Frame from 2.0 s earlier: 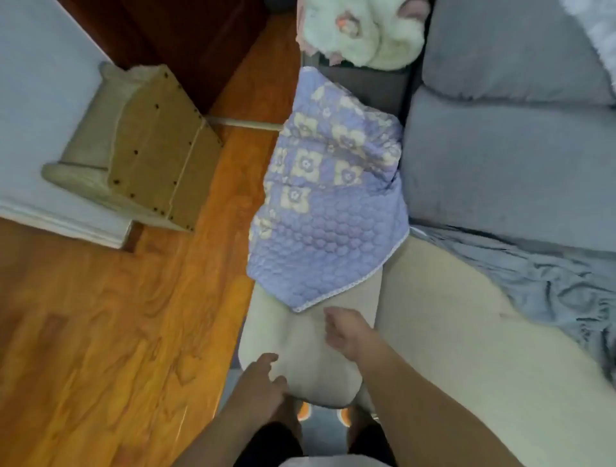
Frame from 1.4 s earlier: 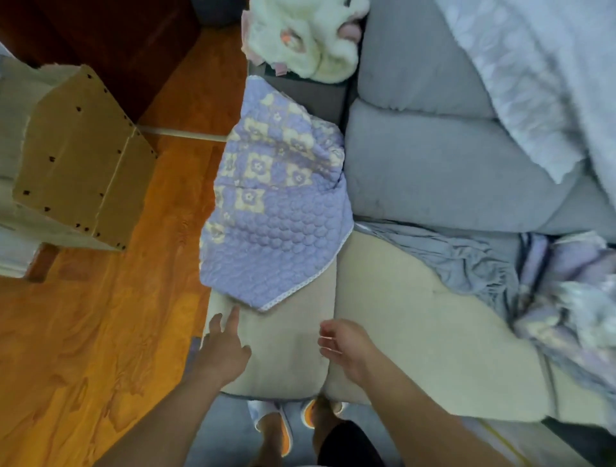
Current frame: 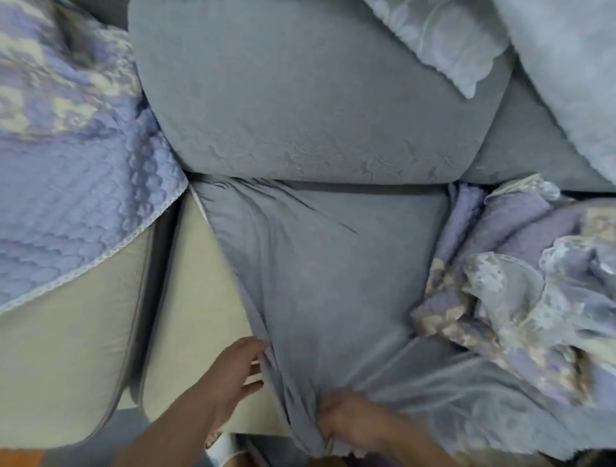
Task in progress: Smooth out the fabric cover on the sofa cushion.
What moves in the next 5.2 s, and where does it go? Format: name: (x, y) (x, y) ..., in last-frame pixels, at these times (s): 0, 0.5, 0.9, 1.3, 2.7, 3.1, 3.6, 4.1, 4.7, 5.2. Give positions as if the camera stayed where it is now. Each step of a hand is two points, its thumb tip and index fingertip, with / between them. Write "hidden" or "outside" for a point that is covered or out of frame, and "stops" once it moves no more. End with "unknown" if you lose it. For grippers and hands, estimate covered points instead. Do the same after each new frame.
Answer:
gray fabric seat cover: (351, 303) (336, 313) (285, 336) (255, 347) (240, 304) (239, 319) (241, 328) (246, 377) (265, 338) (256, 326)
left hand: (272, 344)/(276, 344) (273, 356)/(292, 351) outside outside (142, 415)/(150, 411) outside outside outside (157, 410)/(161, 405) (148, 402)/(162, 394)
right hand: (320, 433)/(324, 435) (328, 430)/(324, 415) (327, 381)/(330, 360) (261, 383)/(267, 368) (162, 319)/(152, 315) (215, 346)/(204, 321) (164, 373)/(190, 358) (169, 371)/(161, 371) (162, 340)/(175, 328) (178, 374)/(169, 355)

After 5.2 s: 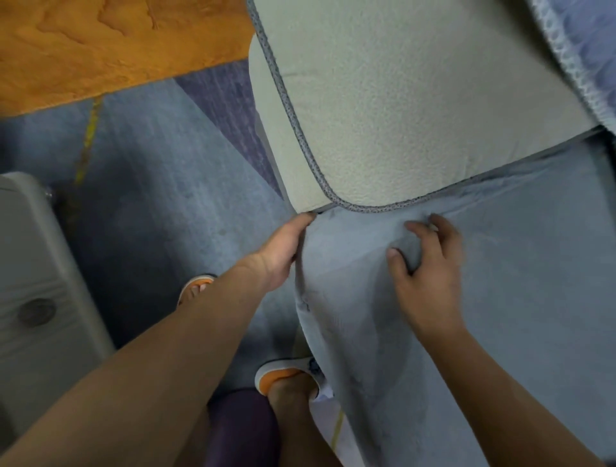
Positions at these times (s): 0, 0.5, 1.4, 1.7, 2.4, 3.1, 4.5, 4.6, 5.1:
gray fabric seat cover: (472, 313) (485, 287) (502, 297) (501, 288) (454, 322) (457, 291) (426, 316) (448, 337) (497, 307)
left hand: (316, 218)/(324, 228) (317, 212)/(336, 226) (332, 216)/(326, 224) (327, 284)/(304, 267) (309, 219)/(309, 229) (295, 212)/(290, 218) (308, 225)/(314, 221) (340, 231)/(343, 222) (395, 237)/(385, 199)
right hand: (394, 252)/(410, 228) (392, 211)/(400, 212) (419, 213)/(420, 251) (420, 227)/(414, 238) (423, 196)/(415, 189) (382, 225)/(399, 209) (408, 218)/(427, 202) (405, 232)/(425, 206) (526, 170)/(515, 200)

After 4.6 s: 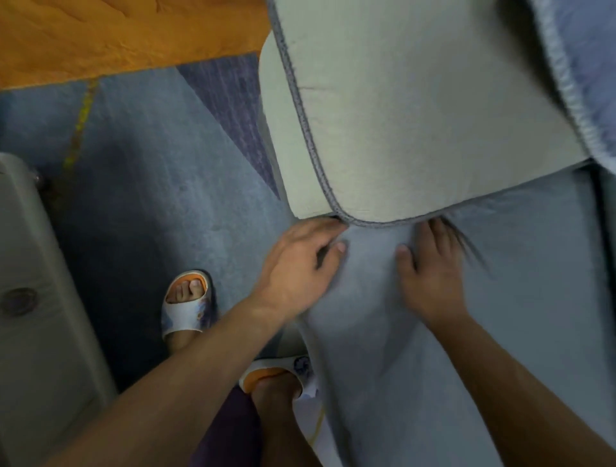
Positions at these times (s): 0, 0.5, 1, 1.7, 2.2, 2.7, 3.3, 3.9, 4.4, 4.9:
gray fabric seat cover: (438, 351) (423, 313) (403, 286) (442, 290) stops
left hand: (341, 242)/(344, 232) (393, 249)/(386, 211) (419, 242)/(377, 209) outside outside unknown
right hand: (403, 245)/(422, 220) (520, 193)/(508, 221) (526, 178)/(543, 166) outside outside outside unknown

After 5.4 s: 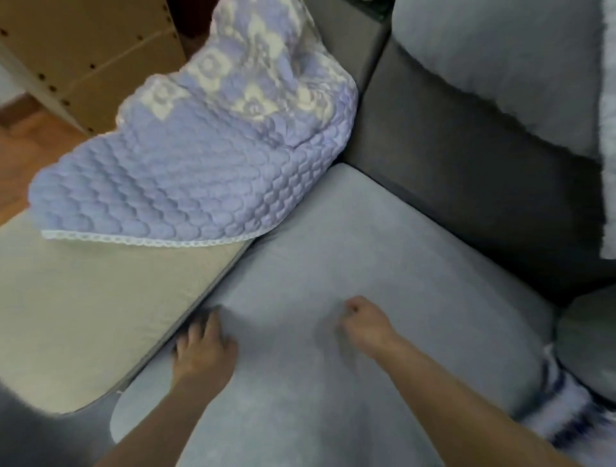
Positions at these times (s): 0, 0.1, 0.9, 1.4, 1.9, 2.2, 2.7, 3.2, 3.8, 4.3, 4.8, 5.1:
gray fabric seat cover: (327, 327) (315, 320) (326, 328) (317, 332) (298, 342) (300, 342) (329, 335) (311, 337) (318, 312) (314, 330) (312, 331) (306, 334)
left hand: (231, 339)/(213, 313) (238, 308)/(223, 289) (240, 314)/(227, 313) (223, 326)/(218, 313) (176, 353)/(196, 364) (169, 369)/(181, 348) (194, 380)/(174, 352) (191, 336)/(178, 354) (170, 355)/(173, 350) (158, 354)/(159, 360) (192, 332)/(190, 321) (187, 342)/(195, 338)
right hand: (342, 318)/(340, 312) (332, 290)/(328, 289) (298, 226)/(293, 225) (276, 240)/(273, 237) (250, 281)/(255, 278) (245, 276)/(247, 267) (231, 302)/(222, 281) (205, 301)/(223, 293) (210, 337)/(211, 317) (233, 286)/(241, 274) (252, 267)/(255, 264) (248, 274)/(245, 267)

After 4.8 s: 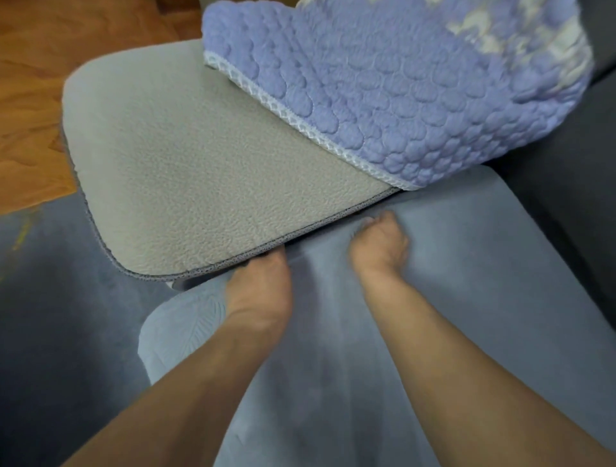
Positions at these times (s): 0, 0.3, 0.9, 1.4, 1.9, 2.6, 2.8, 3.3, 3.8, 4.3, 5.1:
gray fabric seat cover: (371, 337) (364, 335) (379, 322) (401, 299) (414, 280) (419, 287) (420, 288) (444, 286) (447, 264) (439, 290) (376, 330)
left hand: (274, 263)/(275, 251) (267, 271)/(275, 272) (327, 257)/(301, 238) (372, 265)/(336, 239) (373, 239)/(338, 228) (369, 242)/(352, 215) (370, 243)/(352, 217) (421, 221)/(393, 198) (430, 194)/(399, 185) (415, 239)/(389, 218) (310, 267)/(301, 253)
right hand: (368, 226)/(370, 226) (359, 233)/(360, 223) (338, 241)/(339, 234) (405, 214)/(393, 208) (422, 195)/(414, 189) (412, 217)/(419, 199) (410, 208)/(416, 189) (407, 189)/(397, 173) (489, 164)/(485, 182) (458, 218)/(464, 197) (345, 242)/(356, 221)

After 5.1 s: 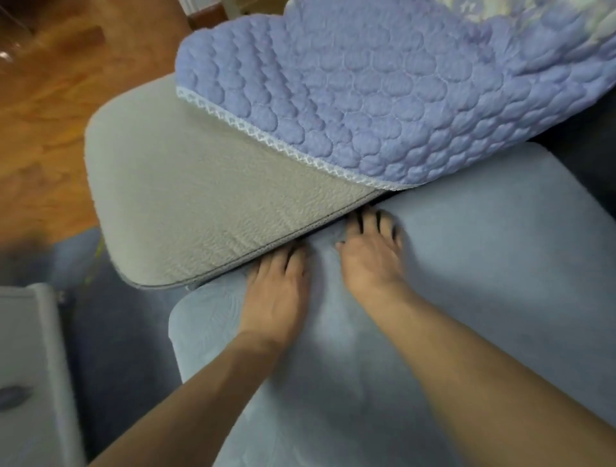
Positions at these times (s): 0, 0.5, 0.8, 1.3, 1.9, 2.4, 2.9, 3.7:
gray fabric seat cover: (375, 337) (350, 358) (344, 362) (337, 349) (356, 374) (348, 369) (377, 334) (372, 331)
left hand: (304, 274)/(298, 259) (206, 352)/(190, 381) (189, 348)/(182, 377) (154, 307)/(163, 326) (206, 305)/(203, 299) (180, 301)/(176, 299) (292, 264)/(270, 248) (271, 292)/(250, 306)
right hand: (344, 245)/(357, 222) (331, 259)/(332, 261) (350, 251)/(345, 248) (331, 224)/(339, 212) (313, 256)/(315, 269) (310, 242)/(302, 231) (338, 225)/(352, 221) (337, 228)/(349, 231)

